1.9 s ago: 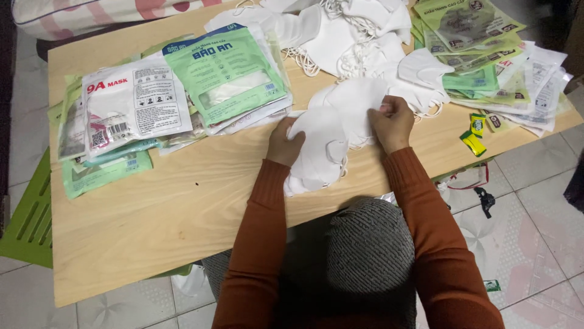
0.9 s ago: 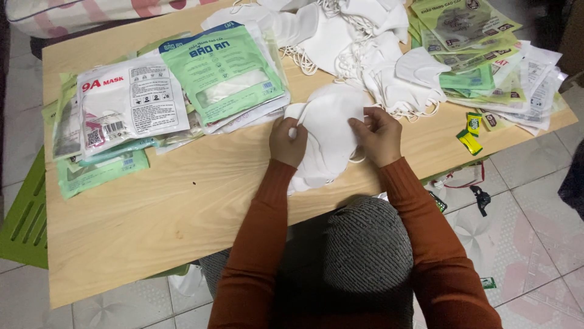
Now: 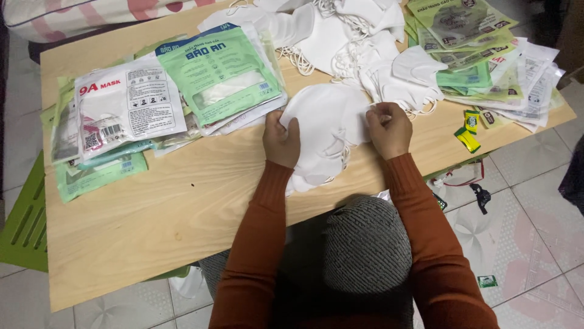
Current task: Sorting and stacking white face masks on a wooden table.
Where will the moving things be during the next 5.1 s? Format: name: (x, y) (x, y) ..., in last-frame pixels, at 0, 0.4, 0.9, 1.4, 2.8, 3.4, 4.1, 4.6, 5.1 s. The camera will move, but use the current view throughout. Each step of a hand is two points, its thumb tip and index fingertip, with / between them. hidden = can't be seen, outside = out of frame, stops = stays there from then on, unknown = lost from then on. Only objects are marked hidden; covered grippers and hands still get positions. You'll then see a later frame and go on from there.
white face mask: (351, 111) (349, 111) (344, 94) (314, 123) hidden hidden hidden hidden hidden
white face mask: hidden hidden hidden hidden (344, 103) (394, 64) (314, 122) (315, 121) hidden
white face mask: hidden hidden hidden hidden hidden hidden (348, 104) (384, 114) (328, 131)
left hand: (292, 120)/(285, 116) (287, 120)/(266, 94) (304, 119)/(299, 112) (287, 127)/(289, 123) (294, 124)/(296, 113) (293, 122)/(295, 114) (291, 119)/(293, 112) (299, 123)/(295, 126) (299, 123)/(306, 128)
right hand: (369, 114)/(378, 109) (361, 116)/(369, 110) (360, 115)/(367, 121) (348, 121)/(366, 110) (347, 124)/(356, 118) (402, 95)/(406, 97) (344, 145)/(355, 111) (408, 94)/(416, 97) (323, 132)/(323, 121)

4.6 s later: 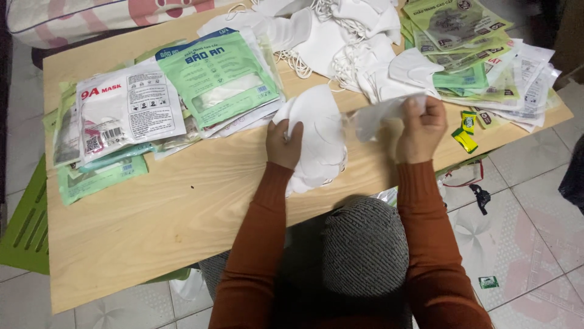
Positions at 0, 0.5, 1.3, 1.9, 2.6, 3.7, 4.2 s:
stack of white face masks: (316, 135) (313, 143) (215, 105) (257, 120) (297, 133) (294, 141) (287, 136)
pile of white face masks: hidden hidden (322, 137) (340, 102) (357, 108) stops
white face mask: (383, 115) (327, 133) hidden hidden hidden hidden hidden
left hand: (298, 125)/(294, 128) (298, 125)/(305, 130) (202, 119)/(194, 130) (244, 127)/(222, 110) (285, 134)/(285, 121) (277, 138)/(254, 114) (273, 131)/(276, 125)
right hand: (406, 96)/(415, 98) (322, 134)/(322, 123) (271, 197)/(256, 148) (320, 158)/(309, 138) (336, 117)/(339, 102) (334, 126)/(337, 112) (294, 158)/(293, 152)

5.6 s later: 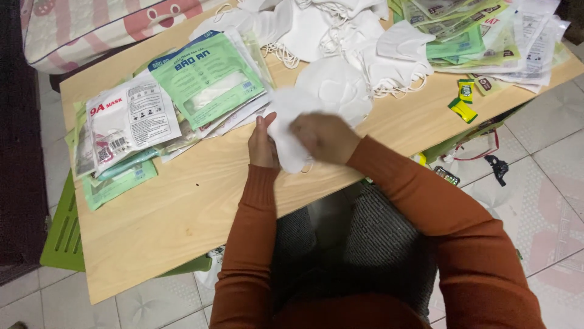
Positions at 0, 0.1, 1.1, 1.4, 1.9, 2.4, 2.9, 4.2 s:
stack of white face masks: (288, 142) (287, 139) (292, 138) (292, 133) (296, 131) (293, 137) (297, 132) (294, 131)
white face mask: (292, 117) (294, 124) (290, 133) hidden hidden hidden hidden hidden
white face mask: hidden hidden hidden hidden (337, 84) (301, 121) (299, 128) hidden
left hand: (263, 119)/(271, 114) (266, 117)/(272, 112) (262, 117)/(270, 117) (275, 126)/(264, 113) (276, 124)/(275, 115) (276, 119)/(274, 113) (272, 127)/(271, 113) (272, 127)/(270, 117)
right hand: (300, 133)/(294, 129) (296, 153)/(289, 147) (315, 119)/(317, 118) (317, 127)/(315, 117) (352, 103)/(350, 98) (296, 150)/(292, 138) (342, 111)/(340, 101) (340, 103)/(340, 103)

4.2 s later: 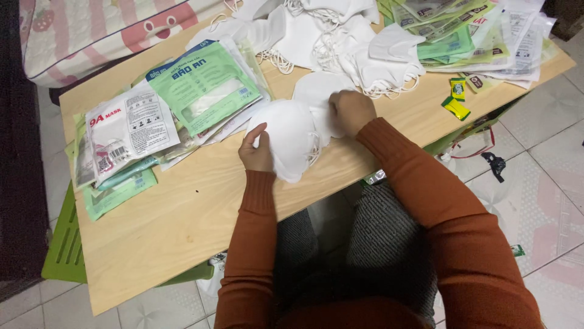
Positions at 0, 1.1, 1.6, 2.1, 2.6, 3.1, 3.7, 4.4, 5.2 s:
stack of white face masks: (288, 137) (292, 139) (286, 141) (292, 139) (288, 141) (288, 140) (293, 146) (287, 151) (288, 139)
white face mask: (321, 96) (326, 95) (292, 126) (292, 136) hidden hidden hidden hidden hidden
white face mask: hidden hidden hidden (323, 98) (300, 102) (288, 135) hidden hidden hidden
white face mask: hidden hidden hidden hidden hidden hidden (299, 107) (279, 126) (288, 136)
right hand: (333, 108)/(333, 107) (345, 104)/(344, 102) (290, 163)/(284, 146) (338, 121)/(336, 112) (311, 125)/(310, 115) (330, 143)/(319, 111) (334, 103)/(322, 91) (300, 144)/(287, 134) (334, 105)/(333, 100)

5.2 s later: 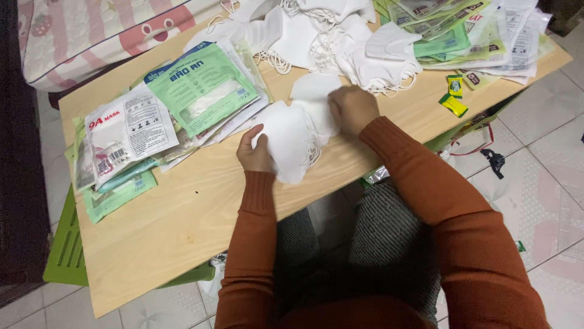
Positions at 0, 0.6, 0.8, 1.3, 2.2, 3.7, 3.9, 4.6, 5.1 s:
white face mask: (317, 96) (289, 132) (291, 138) hidden hidden hidden hidden hidden hidden
white face mask: hidden hidden hidden (322, 87) (284, 127) (285, 135) hidden hidden hidden
white face mask: hidden hidden hidden hidden hidden (346, 91) (346, 89) (352, 93) (320, 87)
left hand: (262, 135)/(258, 125) (269, 134)/(263, 128) (266, 133)/(258, 124) (264, 135)/(260, 126) (270, 131)/(267, 127) (267, 131)/(249, 118) (270, 130)/(261, 117) (270, 130)/(267, 121) (270, 123)/(274, 122)
right hand: (332, 105)/(332, 101) (304, 137)/(297, 127) (326, 137)/(319, 120) (338, 80)/(336, 77) (293, 135)/(287, 131) (332, 112)/(337, 97) (333, 122)/(342, 104) (363, 95)/(381, 76) (340, 70)/(346, 61)

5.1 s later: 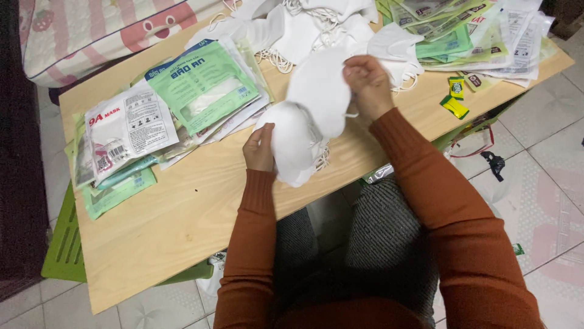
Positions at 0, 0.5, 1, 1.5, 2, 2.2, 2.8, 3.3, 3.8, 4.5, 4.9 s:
stack of white face masks: (292, 143) (295, 142) (293, 138) (293, 150) (232, 138) (246, 139) (280, 140) (284, 142) (278, 137) (278, 143) (281, 138)
pile of white face masks: hidden hidden hidden hidden (290, 135) (295, 126) (316, 99) (315, 94) stops
white face mask: (321, 90) (295, 138) hidden hidden hidden hidden hidden hidden hidden hidden hidden
white face mask: hidden (318, 104) (324, 88) (285, 116) hidden hidden hidden hidden hidden hidden hidden
white face mask: hidden hidden hidden hidden hidden hidden hidden (288, 112) (278, 134) hidden hidden
white face mask: hidden hidden hidden hidden hidden hidden hidden hidden (316, 98) (280, 132) (281, 137)
left hand: (270, 125)/(274, 124) (272, 130)/(272, 127) (266, 130)/(265, 131) (248, 124)/(255, 112) (226, 143)/(228, 131) (236, 134)/(224, 116) (265, 138)/(262, 127) (258, 126)/(262, 121) (264, 137)/(252, 119) (265, 134)/(262, 127) (264, 138)/(260, 125)
right hand: (342, 72)/(347, 64) (329, 100)/(334, 89) (334, 90)/(341, 89) (298, 108)/(300, 103) (272, 183)/(259, 145) (289, 171)/(279, 155) (327, 113)/(323, 93) (296, 122)/(293, 108) (324, 121)/(322, 105) (286, 139)/(282, 131) (334, 115)/(331, 104)

